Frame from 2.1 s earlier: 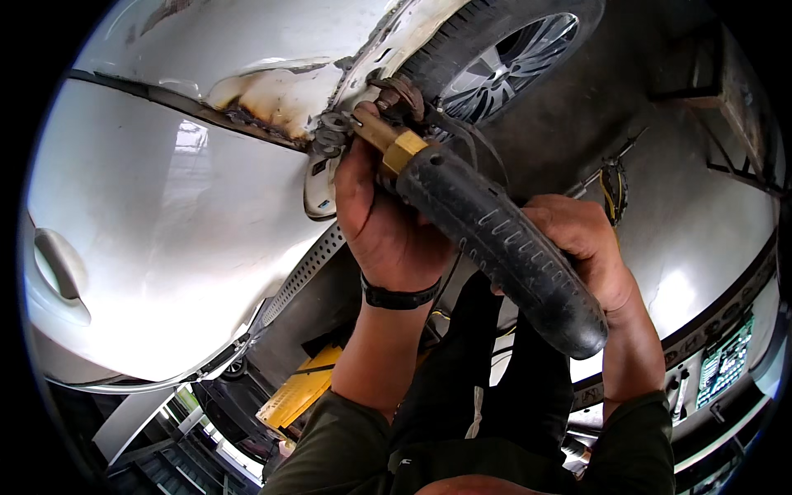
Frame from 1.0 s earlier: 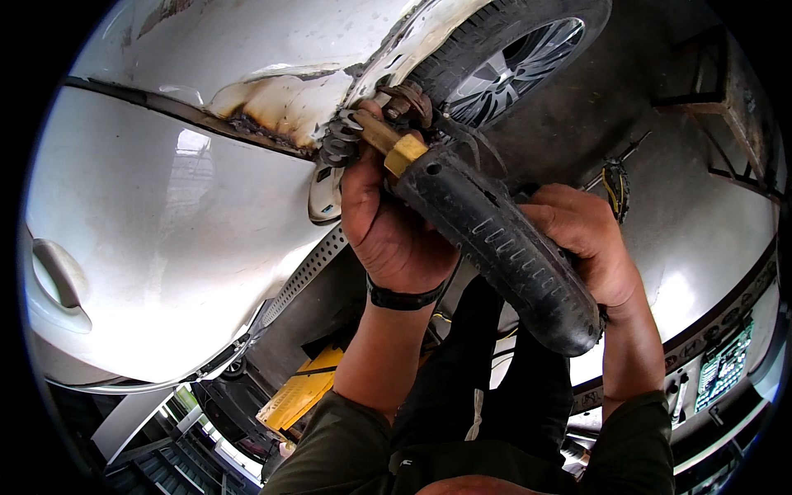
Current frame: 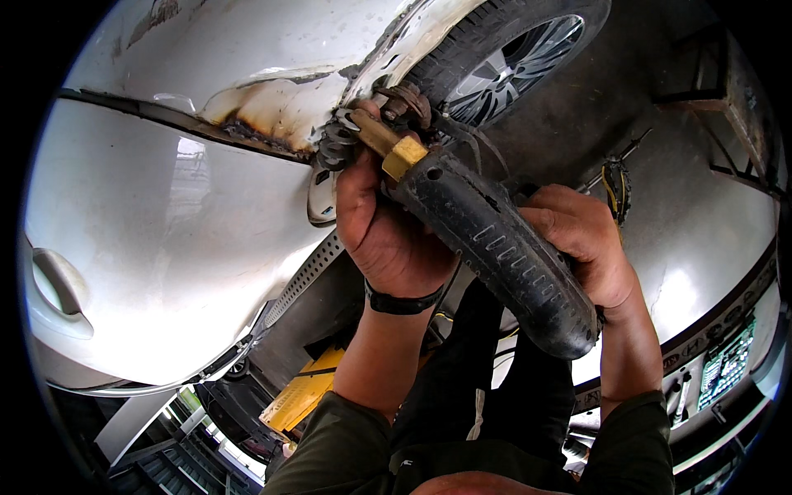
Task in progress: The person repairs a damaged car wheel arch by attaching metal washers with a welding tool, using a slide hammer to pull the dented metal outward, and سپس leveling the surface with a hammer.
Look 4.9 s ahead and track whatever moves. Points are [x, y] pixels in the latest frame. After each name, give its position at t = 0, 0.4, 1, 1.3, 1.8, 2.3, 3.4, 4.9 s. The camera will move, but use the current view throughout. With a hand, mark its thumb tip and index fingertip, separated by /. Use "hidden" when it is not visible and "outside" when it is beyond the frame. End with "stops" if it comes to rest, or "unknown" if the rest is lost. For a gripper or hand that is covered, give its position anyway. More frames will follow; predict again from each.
black spot welding gun with brass tip: [485, 231] [486, 233] [484, 238] [482, 240] [481, 238] [480, 240] [513, 237] [583, 301]
left hand: [350, 159]/[388, 108] [342, 158]/[370, 97] [337, 142]/[377, 113] [339, 136]/[381, 114] [334, 139]/[376, 109] [327, 139]/[375, 109] [420, 239]/[431, 207] [405, 201]/[421, 192]
right hand: [518, 284]/[501, 224] [520, 284]/[502, 224] [522, 286]/[504, 224] [520, 286]/[503, 226] [519, 288]/[501, 225] [519, 290]/[504, 228] [538, 295]/[528, 231] [561, 368]/[570, 349]

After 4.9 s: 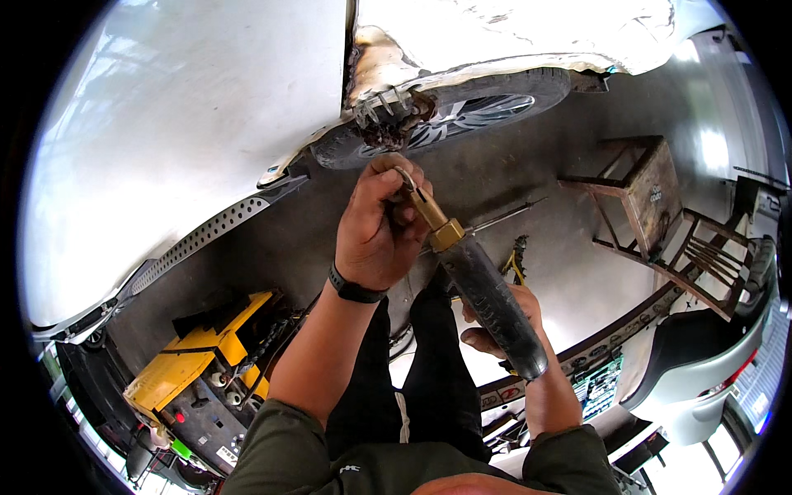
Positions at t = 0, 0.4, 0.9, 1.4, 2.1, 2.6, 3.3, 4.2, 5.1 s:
black spot welding gun with brass tip: [483, 287] [486, 284] [499, 279] [501, 282] [507, 283] [499, 260] [492, 220] [487, 210] [474, 207]
single metal washer: [405, 177] [408, 168] [407, 165] [418, 171] [402, 178] [432, 149] [413, 96] [411, 90] [406, 88]
left hand: [390, 171]/[404, 169] [397, 166]/[408, 168] [395, 163]/[406, 161] [400, 168]/[410, 165] [420, 183]/[429, 175] [423, 145]/[443, 144] [388, 133]/[420, 98] [379, 138]/[423, 98] [375, 119]/[400, 112]
right hand: [462, 340]/[471, 322] [462, 340]/[471, 317] [477, 343]/[484, 318] [478, 345]/[487, 317] [485, 348]/[493, 319] [474, 311]/[487, 296] [470, 280]/[476, 243] [467, 270]/[471, 224] [460, 245]/[471, 226]

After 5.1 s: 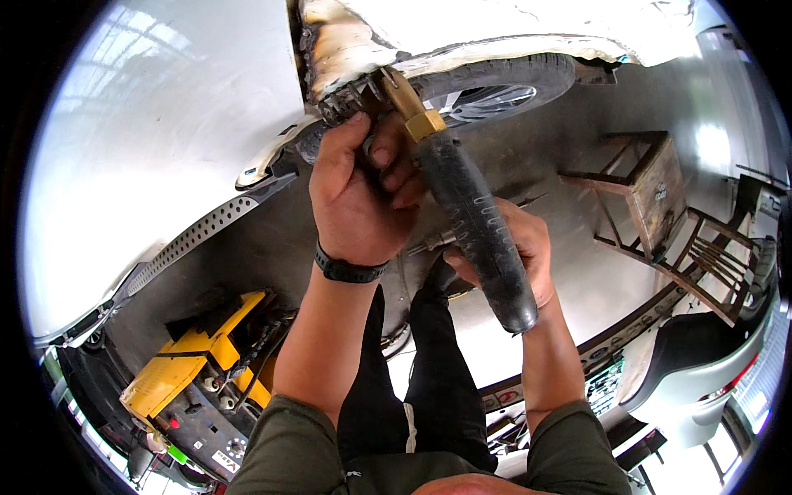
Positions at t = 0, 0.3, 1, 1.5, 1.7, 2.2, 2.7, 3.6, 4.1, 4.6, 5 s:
black spot welding gun with brass tip: [470, 213] [477, 209] [470, 213] [513, 248] [566, 285] [540, 290] [532, 317] [321, 311] [276, 273] [347, 272] [516, 416]
handful of metal washers: hidden hidden hidden [376, 236] [379, 263] [384, 297] [376, 265] [328, 191] [323, 162] [308, 170] [340, 243]
left hand: [350, 114]/[381, 105] [349, 114]/[374, 117] [339, 121]/[383, 94] [365, 224]/[379, 199] [377, 251]/[389, 237] [383, 286]/[394, 281] [371, 246]/[381, 249] [312, 187]/[340, 189] [304, 153]/[342, 143] [292, 157]/[326, 170] [330, 222]/[351, 241]
right hand: [455, 256]/[467, 235] [448, 261]/[456, 229] [445, 254]/[451, 223] [450, 280]/[461, 254] [446, 313]/[459, 283] [444, 316]/[447, 289] [440, 329]/[443, 302] [397, 355]/[400, 327] [394, 322]/[392, 292] [394, 310]/[389, 273] [436, 361]/[423, 336]

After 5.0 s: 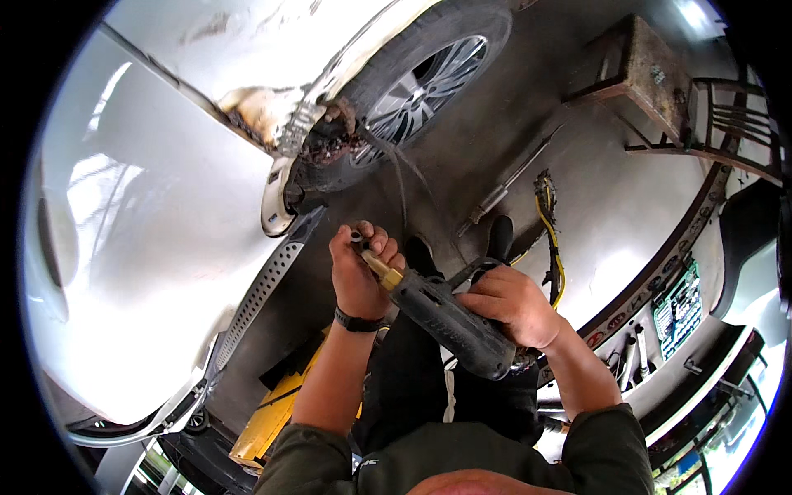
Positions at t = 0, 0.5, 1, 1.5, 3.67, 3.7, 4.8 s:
black spot welding gun with brass tip: [445, 317] [590, 225] [686, 211] [678, 123] [676, 96] stops
handful of metal washers: [358, 240] [485, 250] [621, 176] [645, 85] hidden hidden hidden
long green-handled screwdriver: hidden hidden [690, 123] [690, 123] [573, 228] [563, 237] [280, 238]
left hand: [344, 227]/[366, 235] [480, 231]/[492, 234] [623, 159]/[625, 166] [646, 71]/[648, 78] [572, 301]/[552, 285] [558, 314]/[541, 302] [272, 297]/[260, 290]
right hand: [483, 318]/[462, 297] [593, 252]/[600, 222] [677, 214]/[681, 207] [682, 134]/[680, 124] [574, 259]/[568, 255] [565, 260]/[559, 259] [291, 181]/[291, 190]

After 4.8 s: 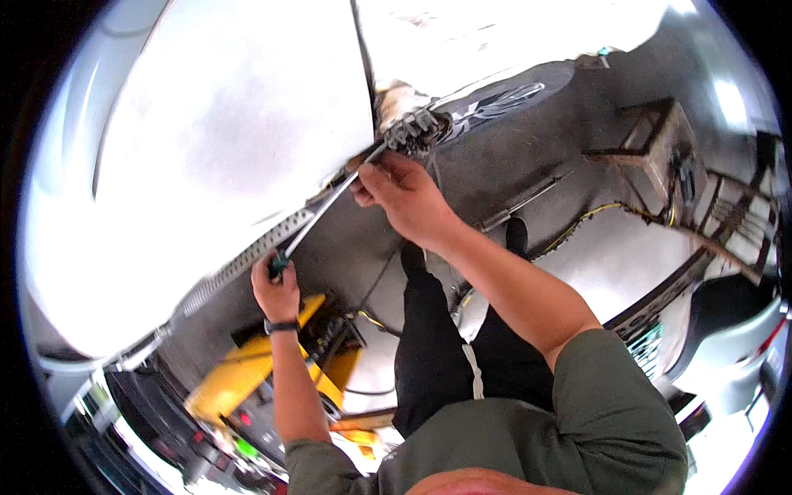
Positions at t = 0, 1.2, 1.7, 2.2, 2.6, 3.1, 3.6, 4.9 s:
long green-handled screwdriver: [319, 213] [280, 170] [184, 215] [202, 214] [306, 167] [348, 160] [350, 165] [347, 158]
steel slide hammer with hook: [501, 217] [501, 217] [494, 221] [524, 237] [477, 224] [460, 219] [463, 215] [470, 223]
left hand: [285, 264]/[274, 255] [243, 227]/[258, 219] [190, 227]/[206, 225] [202, 223]/[219, 226] [250, 212]/[261, 207] [274, 206]/[284, 198] [271, 216]/[283, 206] [283, 204]/[297, 191]
right hand: [363, 170]/[353, 175] [502, 250]/[496, 251] [501, 205]/[507, 213] [506, 222]/[504, 233] [474, 267]/[483, 285] [448, 288]/[463, 292] [463, 291]/[481, 291] [481, 297]/[506, 300]

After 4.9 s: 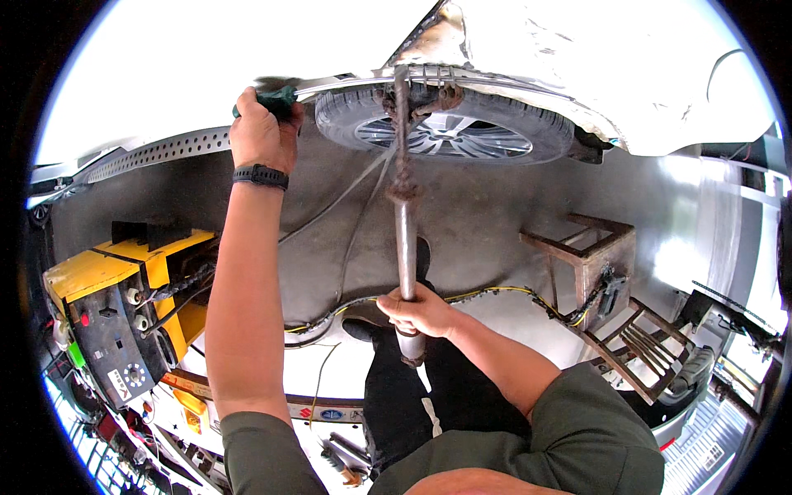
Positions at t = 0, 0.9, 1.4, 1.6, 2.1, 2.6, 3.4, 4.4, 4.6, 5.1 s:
long green-handled screwdriver: [340, 83] [330, 68] [341, 74] [339, 76] [337, 71] [343, 73] [339, 72] [335, 69] [340, 75] [338, 77]
steel slide hammer with hook: [405, 223] [404, 253] [417, 222] [414, 223] [410, 225] [477, 251] [395, 233] [416, 259] [387, 251] [390, 242]
right hand: [379, 301]/[404, 318] [386, 335]/[408, 346] [390, 288]/[418, 304] [388, 290]/[412, 306] [386, 295]/[412, 309] [390, 311]/[408, 318] [363, 306]/[384, 326] [375, 330]/[395, 343] [364, 333]/[384, 347] [372, 322]/[393, 334]

